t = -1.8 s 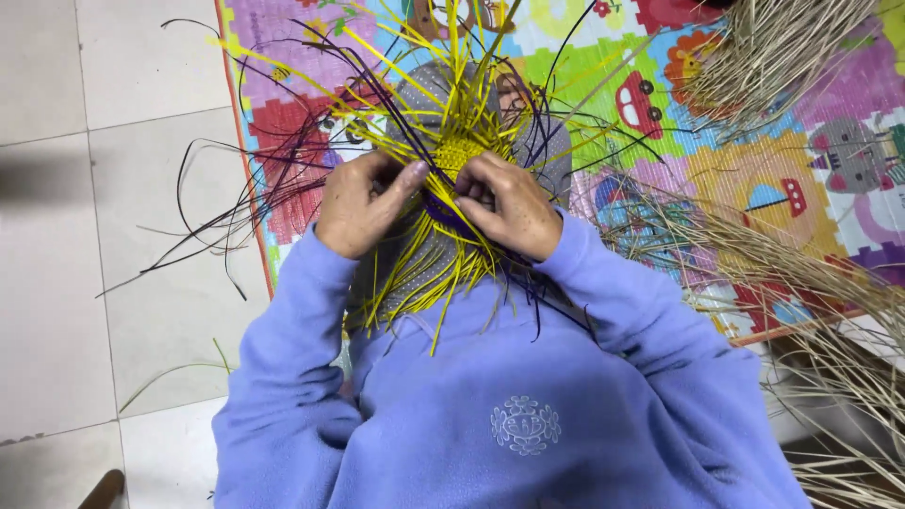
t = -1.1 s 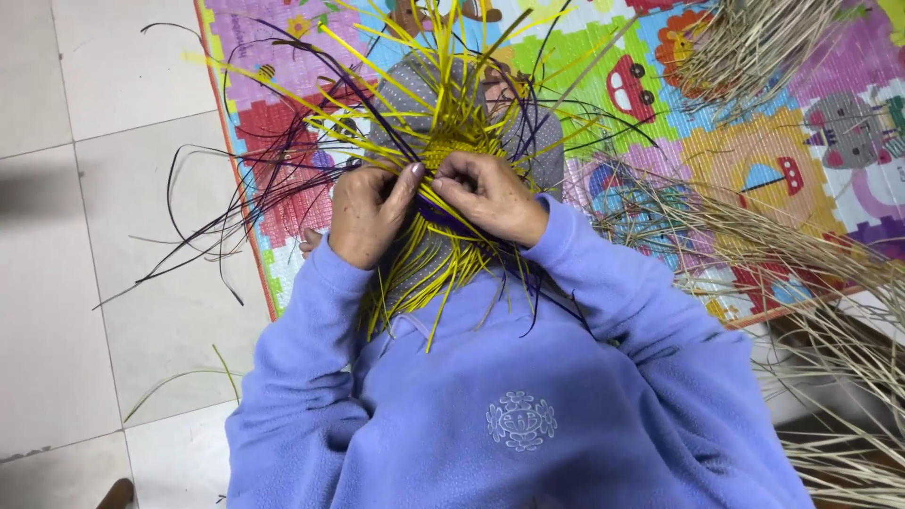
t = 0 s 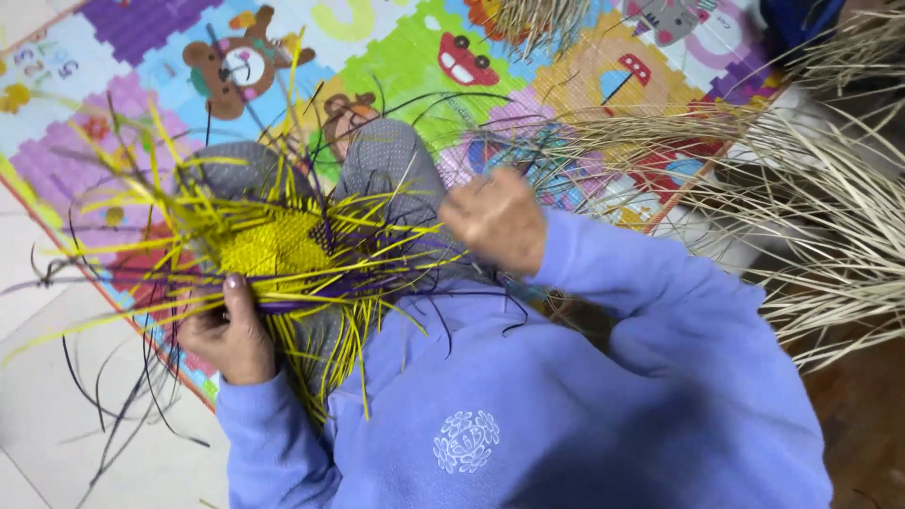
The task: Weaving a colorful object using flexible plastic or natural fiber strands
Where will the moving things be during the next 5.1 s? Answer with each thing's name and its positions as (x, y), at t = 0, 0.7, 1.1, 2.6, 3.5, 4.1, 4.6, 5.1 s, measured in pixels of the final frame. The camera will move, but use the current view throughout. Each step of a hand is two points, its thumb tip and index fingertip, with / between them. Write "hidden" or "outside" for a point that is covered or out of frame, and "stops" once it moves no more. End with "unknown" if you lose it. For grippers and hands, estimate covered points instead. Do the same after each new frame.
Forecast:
yellow and purple woven piece: (279, 254) (259, 269) (260, 271) (310, 258) (307, 257) stops
left hand: (234, 277)/(240, 293) (209, 298)/(216, 300) (216, 299)/(224, 301) (263, 285)/(262, 298) (274, 300)/(272, 294) (262, 317)/(265, 300) (288, 316)/(266, 298) (267, 306)/(263, 302)
right hand: (443, 207)/(450, 209) (466, 227)/(468, 228) (487, 219)/(484, 221) (448, 185)/(441, 182) (297, 291)/(287, 287) (285, 282)/(273, 273) stops

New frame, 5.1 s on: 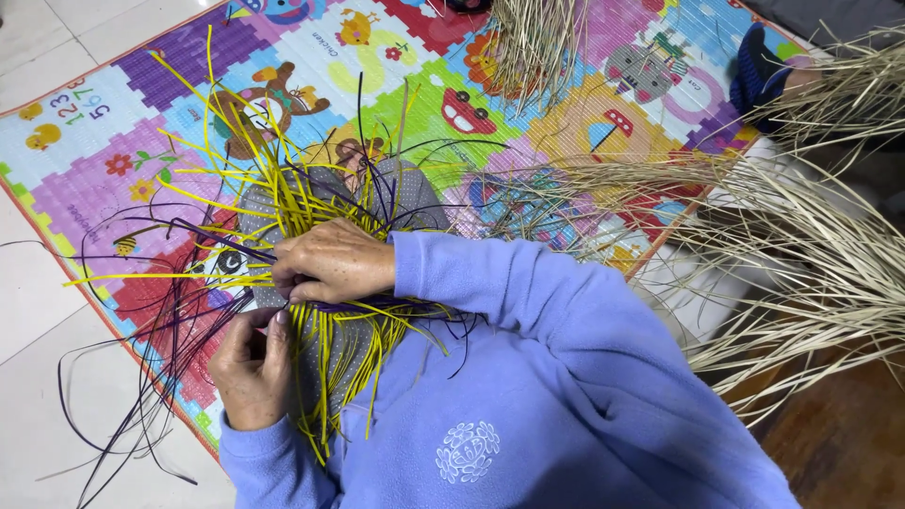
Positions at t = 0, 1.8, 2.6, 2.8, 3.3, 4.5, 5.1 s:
yellow and purple woven piece: (325, 271) (340, 247) (321, 281) (318, 279) (325, 269) (305, 271) (319, 282)
left hand: (282, 322)/(278, 318) (226, 418)/(222, 414) (200, 432)/(197, 436) (195, 432)/(196, 434) (189, 437)/(193, 441) (286, 317)/(261, 297) (275, 299)/(269, 299)
right hand: (301, 297)/(292, 288) (307, 285)/(309, 273) (296, 277)/(285, 276) (298, 274)/(292, 270) (297, 268)/(296, 264) (278, 265)/(273, 258) (292, 270)/(288, 264)

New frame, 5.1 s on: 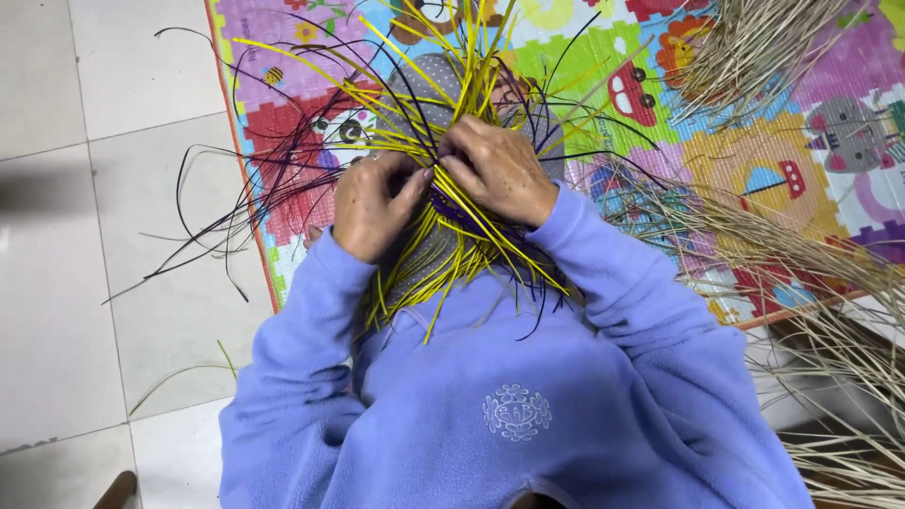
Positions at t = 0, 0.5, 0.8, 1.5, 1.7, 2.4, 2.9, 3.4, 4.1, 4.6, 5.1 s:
yellow and purple woven piece: (467, 181) (457, 176) (455, 177) (474, 173) (474, 178) (459, 177) (458, 178) (457, 176) (447, 189) (445, 187) (461, 178)
left hand: (423, 179)/(416, 177) (413, 181)/(410, 187) (415, 183)/(411, 187) (434, 178)/(428, 182) (435, 175)/(431, 177) (418, 178)/(414, 180) (422, 188)/(421, 185) (413, 180)/(417, 182) (412, 191)/(405, 197) (404, 187)/(407, 188) (408, 189)/(411, 185)
right hand: (449, 158)/(448, 152) (435, 162)/(435, 158) (433, 166)/(434, 160) (458, 166)/(455, 161) (460, 167)/(459, 161) (441, 184)/(424, 169) (428, 167)/(424, 162) (425, 259)/(435, 267) (368, 230)/(365, 229) (461, 228)/(462, 232) (444, 230)/(447, 225)

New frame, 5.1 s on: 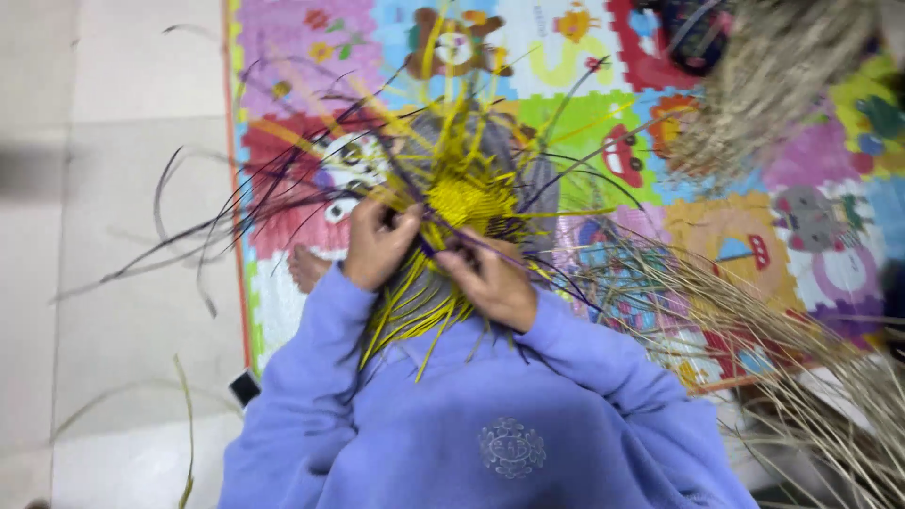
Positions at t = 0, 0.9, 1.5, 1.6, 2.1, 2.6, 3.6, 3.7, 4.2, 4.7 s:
right hand: (447, 257)/(449, 253) (492, 218)/(476, 236) (442, 221)/(442, 221) (447, 216)/(445, 213) (601, 228)/(579, 218) (689, 220)/(677, 225) (434, 222)/(435, 221) (423, 234)/(425, 234) (415, 242)/(417, 243) (438, 214)/(444, 212)

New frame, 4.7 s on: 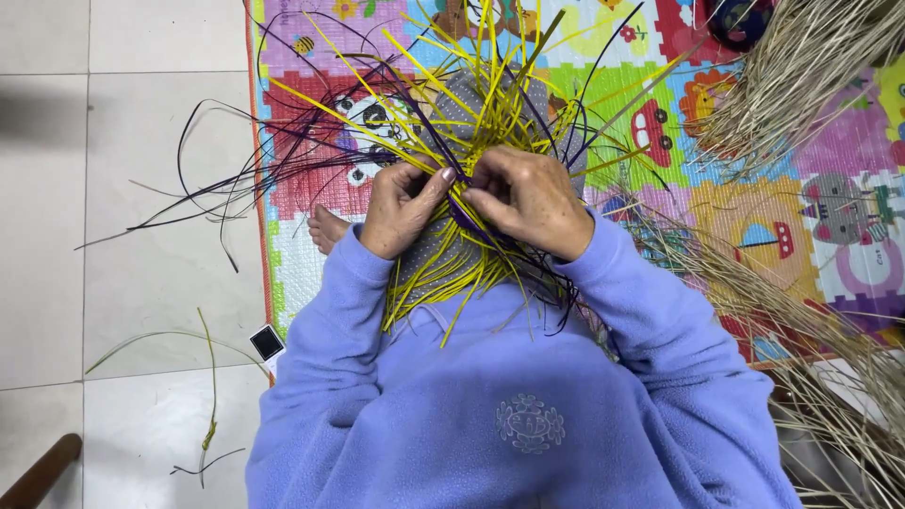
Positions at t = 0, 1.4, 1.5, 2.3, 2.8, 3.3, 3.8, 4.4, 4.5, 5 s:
left hand: (445, 175)/(446, 185) (445, 175)/(444, 188) (445, 175)/(445, 187) (438, 169)/(433, 191) (436, 174)/(432, 195) (441, 180)/(440, 188) (446, 169)/(432, 188) (448, 157)/(435, 188) stops
right hand: (471, 185)/(476, 184) (477, 190)/(484, 190) (483, 191)/(488, 192) (470, 214)/(464, 208) (467, 197)/(466, 190) (461, 200)/(467, 196) (468, 197)/(471, 188) (461, 180)/(467, 171) stops

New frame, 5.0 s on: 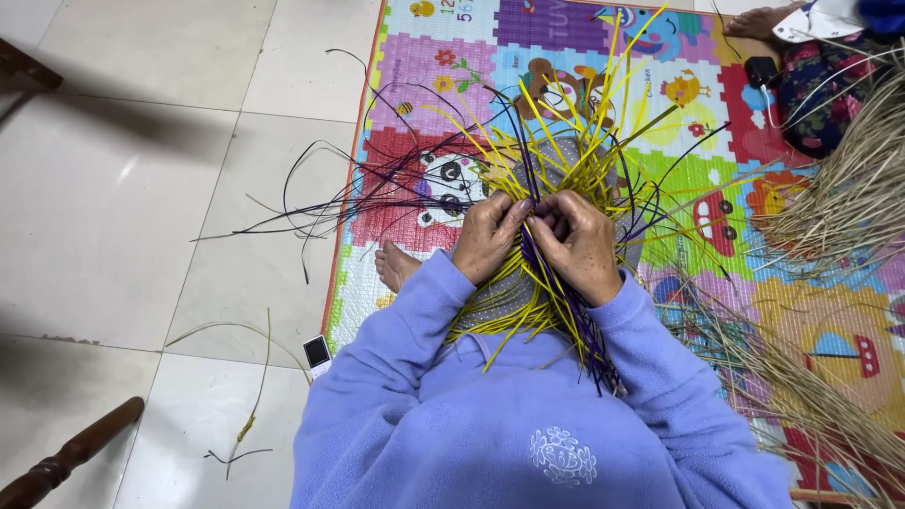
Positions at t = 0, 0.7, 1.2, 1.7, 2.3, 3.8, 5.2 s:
yellow and purple woven piece: (560, 226) (548, 241) (552, 246) (548, 237) (559, 232) stops
left hand: (524, 205)/(512, 226) (462, 229)/(413, 191) (440, 214)/(440, 209) (485, 230)/(488, 223) (525, 225)/(518, 233) (527, 216)/(521, 223) (523, 224)/(520, 228)
right hand: (532, 221)/(539, 216) (521, 232)/(528, 233) (523, 237)/(531, 234) (522, 229)/(530, 219) (535, 228)/(539, 218) (537, 237)/(540, 230) (541, 213)/(527, 202)

